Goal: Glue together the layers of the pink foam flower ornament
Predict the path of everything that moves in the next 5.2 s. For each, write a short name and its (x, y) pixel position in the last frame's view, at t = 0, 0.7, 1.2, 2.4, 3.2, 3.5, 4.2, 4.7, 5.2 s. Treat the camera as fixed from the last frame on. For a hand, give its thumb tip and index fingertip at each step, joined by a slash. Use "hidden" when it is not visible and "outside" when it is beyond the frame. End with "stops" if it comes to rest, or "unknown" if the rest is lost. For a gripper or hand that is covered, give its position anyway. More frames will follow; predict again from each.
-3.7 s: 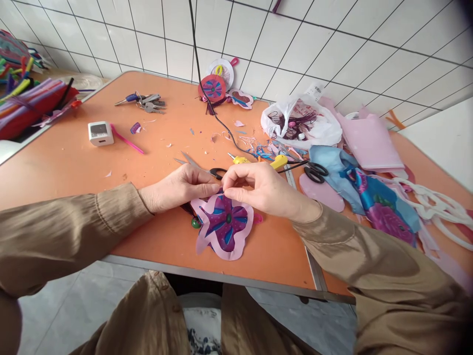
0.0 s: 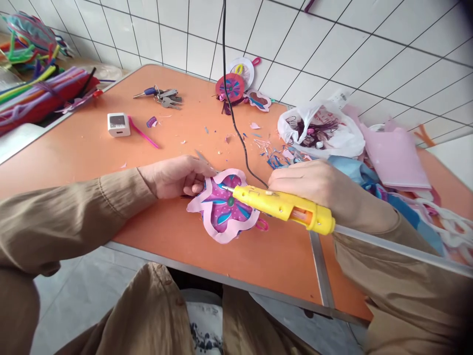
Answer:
pink and purple foam flower ornament: (229, 205) (230, 209) (229, 210) (231, 211) (232, 207) (235, 208) (237, 212) stops
yellow hot glue gun: (281, 206) (277, 201) (275, 202) (295, 191) (264, 163) (271, 164) stops
left hand: (218, 177)/(209, 180) (224, 182)/(214, 185) (222, 183)/(214, 187) (227, 185)/(214, 189) (227, 185)/(216, 187) (229, 185)/(219, 189) (237, 191)/(219, 200) (237, 185)/(215, 202) (234, 151)/(221, 201)
right hand: (271, 198)/(285, 205) (273, 199)/(288, 203) (267, 200)/(286, 203) (269, 193)/(289, 196) (280, 165)/(269, 156) (241, 177)/(243, 186) (242, 179)/(248, 191) stops

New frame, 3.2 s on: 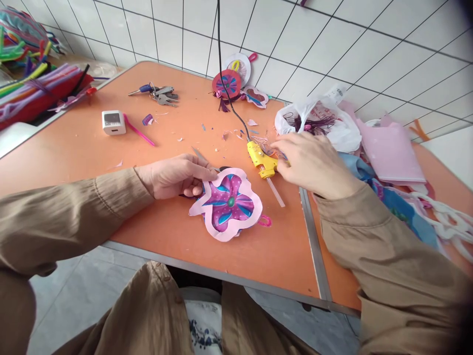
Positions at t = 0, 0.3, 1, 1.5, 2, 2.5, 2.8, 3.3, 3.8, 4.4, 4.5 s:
pink and purple foam flower ornament: (230, 203) (232, 204) (235, 209) (236, 209) (235, 209) (234, 213) (236, 217) (235, 213) (235, 210) (231, 213) (231, 211)
left hand: (224, 181)/(213, 184) (226, 182)/(217, 186) (234, 187)/(217, 197) (234, 181)/(212, 199) (230, 147)/(219, 198) (234, 188)/(216, 198) (238, 182)/(215, 196) (233, 151)/(219, 188) (204, 153)/(184, 158) (216, 153)/(203, 155) (218, 155)/(198, 159)
right hand: (278, 161)/(266, 152) (239, 173)/(241, 182) (239, 175)/(246, 187) (238, 175)/(243, 186) (237, 175)/(243, 185) (234, 176)/(239, 191) (230, 184)/(242, 195) (230, 190)/(242, 195) (232, 186)/(245, 193) (229, 189)/(241, 196) (230, 187)/(241, 194)

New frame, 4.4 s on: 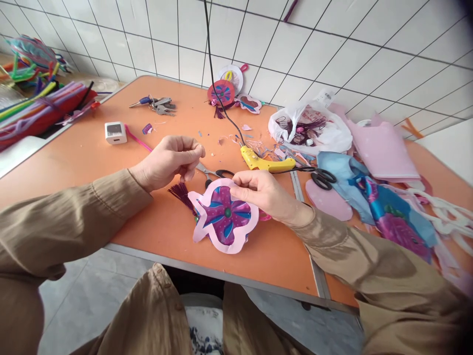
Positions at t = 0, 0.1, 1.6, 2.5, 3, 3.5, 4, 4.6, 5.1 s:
pink and purple foam flower ornament: (227, 214) (227, 212) (223, 216) (221, 212) (221, 210) (223, 205) (223, 201) (222, 202) (224, 198)
left hand: (211, 157)/(199, 160) (212, 159)/(194, 164) (223, 157)/(212, 173) (227, 184)/(215, 195) (228, 178)/(216, 191) (224, 152)/(207, 184) (227, 170)/(205, 184) (227, 175)/(211, 187) (224, 192)/(217, 193)
right hand: (224, 190)/(236, 197) (225, 189)/(236, 196) (223, 192)/(235, 200) (223, 193)/(240, 200) (225, 190)/(237, 200) (226, 186)/(235, 197) (227, 184)/(235, 193) (226, 184)/(233, 194) (232, 176)/(242, 189)

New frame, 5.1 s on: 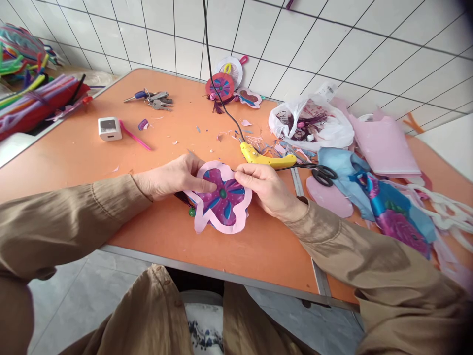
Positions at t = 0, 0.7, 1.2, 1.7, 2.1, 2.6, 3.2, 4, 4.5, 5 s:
pink and purple foam flower ornament: (222, 196) (220, 199) (221, 200) (221, 200) (220, 201) (219, 203) (218, 200) (216, 205) (216, 207) (218, 180)
left hand: (223, 190)/(216, 191) (223, 162)/(209, 184) (225, 192)/(219, 194) (222, 161)/(216, 188) (228, 183)/(212, 184) (223, 177)/(207, 186) (224, 167)/(200, 183) (225, 172)/(208, 185) (230, 177)/(205, 190) (207, 148)/(197, 169)
right hand: (231, 173)/(241, 187) (230, 178)/(236, 190) (230, 178)/(237, 190) (228, 177)/(234, 190) (226, 179)/(234, 192) (226, 181)/(233, 192) (228, 178)/(235, 191) (224, 184)/(234, 195) (229, 177)/(234, 193) (232, 170)/(241, 183)

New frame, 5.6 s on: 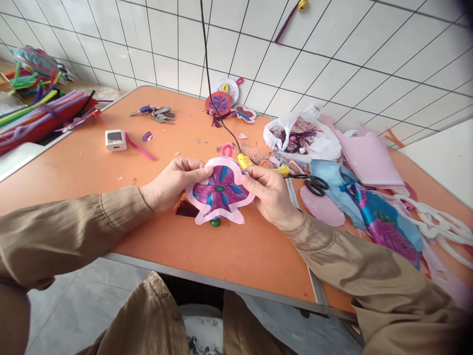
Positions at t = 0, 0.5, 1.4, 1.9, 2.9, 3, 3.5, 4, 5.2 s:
pink and purple foam flower ornament: (220, 188) (217, 182) (220, 162) (222, 157) (233, 161) (233, 161) (231, 163) (233, 161) (212, 144)
left hand: (218, 169)/(205, 185) (214, 161)/(204, 176) (218, 167)/(217, 175) (210, 151)/(209, 167) (193, 142)/(174, 170) (191, 139)/(170, 168) (208, 157)/(202, 168) (206, 145)/(201, 165) (210, 164)/(210, 172)
right hand: (239, 175)/(239, 187) (250, 167)/(243, 181) (235, 183)/(233, 192) (240, 171)/(242, 181) (245, 169)/(249, 182) stops

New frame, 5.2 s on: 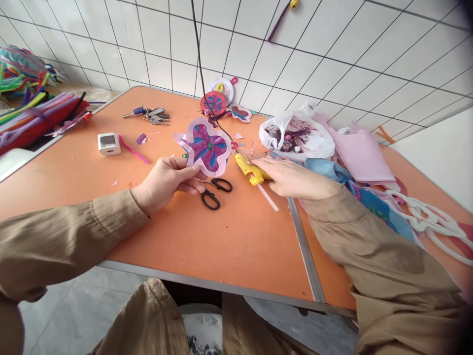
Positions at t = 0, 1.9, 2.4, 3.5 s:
pink and purple foam flower ornament: (208, 147) (224, 154) stops
yellow hot glue gun: hidden (257, 200) (251, 208) (250, 205)
left hand: (206, 167)/(206, 175) (211, 181)/(214, 178) stops

